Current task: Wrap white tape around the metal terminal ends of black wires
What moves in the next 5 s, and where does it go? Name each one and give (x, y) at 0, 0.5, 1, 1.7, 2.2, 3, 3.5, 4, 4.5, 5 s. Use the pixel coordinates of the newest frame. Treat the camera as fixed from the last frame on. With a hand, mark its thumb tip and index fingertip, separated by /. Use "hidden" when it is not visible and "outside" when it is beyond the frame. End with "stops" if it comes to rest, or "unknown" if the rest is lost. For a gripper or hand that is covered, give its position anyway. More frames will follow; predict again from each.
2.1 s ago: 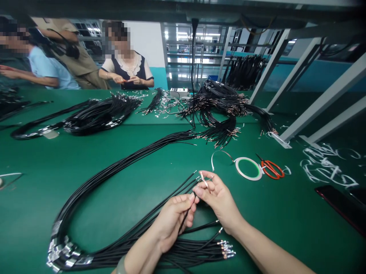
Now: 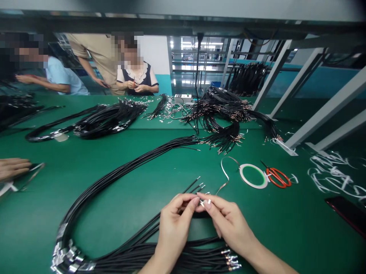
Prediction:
white tape strip: (206, 202) (209, 200) (214, 195) (219, 190) (218, 196) (225, 204) (221, 207) stops
black wire with metal terminal: (193, 204) (195, 204) (197, 200) (201, 198) (201, 201) (203, 205) (202, 200) stops
left hand: (199, 201)/(200, 200) (199, 204)/(202, 204) (199, 205)/(199, 196) (195, 202)/(199, 204) (197, 202)/(200, 205) (199, 203)/(207, 190) (201, 206)/(201, 196) (203, 208)/(208, 199) (202, 209)/(209, 197) (202, 207)/(209, 193)
right hand: (206, 203)/(198, 195) (214, 206)/(214, 180) (216, 193)/(210, 189) (216, 186)/(213, 179) (207, 198)/(207, 186) (214, 197)/(206, 200) (209, 199)/(202, 202) (209, 199)/(204, 205) stops

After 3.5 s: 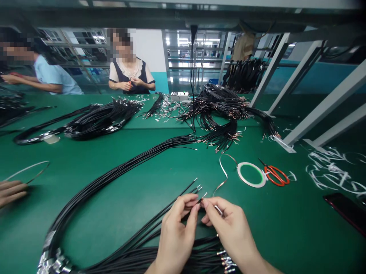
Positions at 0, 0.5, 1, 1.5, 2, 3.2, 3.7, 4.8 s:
left hand: (197, 209)/(197, 199) (199, 211)/(204, 202) (197, 212)/(205, 199) (198, 210)/(205, 196) (200, 205)/(202, 198) (199, 202)/(195, 195) (199, 202)/(196, 201) (197, 209)/(199, 196)

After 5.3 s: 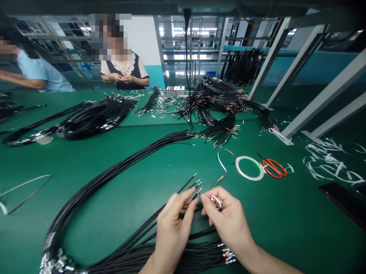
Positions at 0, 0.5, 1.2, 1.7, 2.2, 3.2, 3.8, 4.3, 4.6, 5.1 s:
white tape strip: (216, 201) (221, 211) (220, 202) (216, 207) (216, 207) (213, 204) (207, 201) stops
black wire with metal terminal: (194, 198) (191, 195) (193, 189) (193, 199) (196, 199) (195, 197) stops
left hand: (196, 205)/(197, 189) (194, 201)/(195, 194) (194, 198)/(192, 189) (195, 202)/(193, 192) (198, 205)/(199, 197) (199, 199)/(198, 194) (195, 195)/(197, 199) (199, 198)/(195, 194) (197, 198)/(195, 194) (196, 196)/(196, 196)
right hand: (203, 196)/(204, 202) (208, 207)/(204, 203) (207, 200)/(203, 198) (202, 201)/(202, 205) (203, 200)/(203, 205) (199, 198)/(200, 203) (197, 198)/(197, 205) (198, 196)/(197, 198) (199, 196)/(197, 200) (199, 197)/(197, 202)

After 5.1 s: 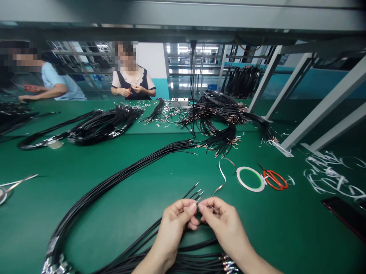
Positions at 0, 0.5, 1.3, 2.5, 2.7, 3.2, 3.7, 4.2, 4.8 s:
left hand: (199, 204)/(199, 205) (201, 207)/(197, 204) (200, 205)/(198, 212) (199, 204)/(200, 204) (197, 202)/(199, 206) (196, 202)/(196, 206) (198, 204)/(196, 204) (197, 203)/(196, 212) (197, 203)/(198, 216)
right hand: (201, 206)/(200, 211) (202, 205)/(200, 210) (202, 204)/(199, 209) (200, 205)/(198, 209) (200, 206)/(198, 211) (199, 208)/(195, 202) (200, 208)/(199, 214) stops

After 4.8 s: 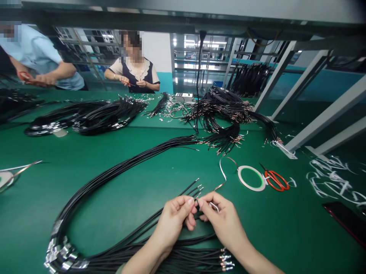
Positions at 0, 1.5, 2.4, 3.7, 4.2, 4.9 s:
white tape strip: (213, 206) (209, 203) (200, 199) (227, 187) (224, 187) (220, 187)
black wire with metal terminal: (196, 203) (195, 203) (194, 200) (192, 235) (195, 216) (198, 197)
left hand: (197, 197)/(196, 210) (198, 201)/(198, 209) (196, 199)/(198, 211) outside/(199, 250) unknown
right hand: (201, 201)/(199, 208) (201, 199)/(199, 206) (201, 195)/(201, 202) (219, 187)/(221, 179) unknown

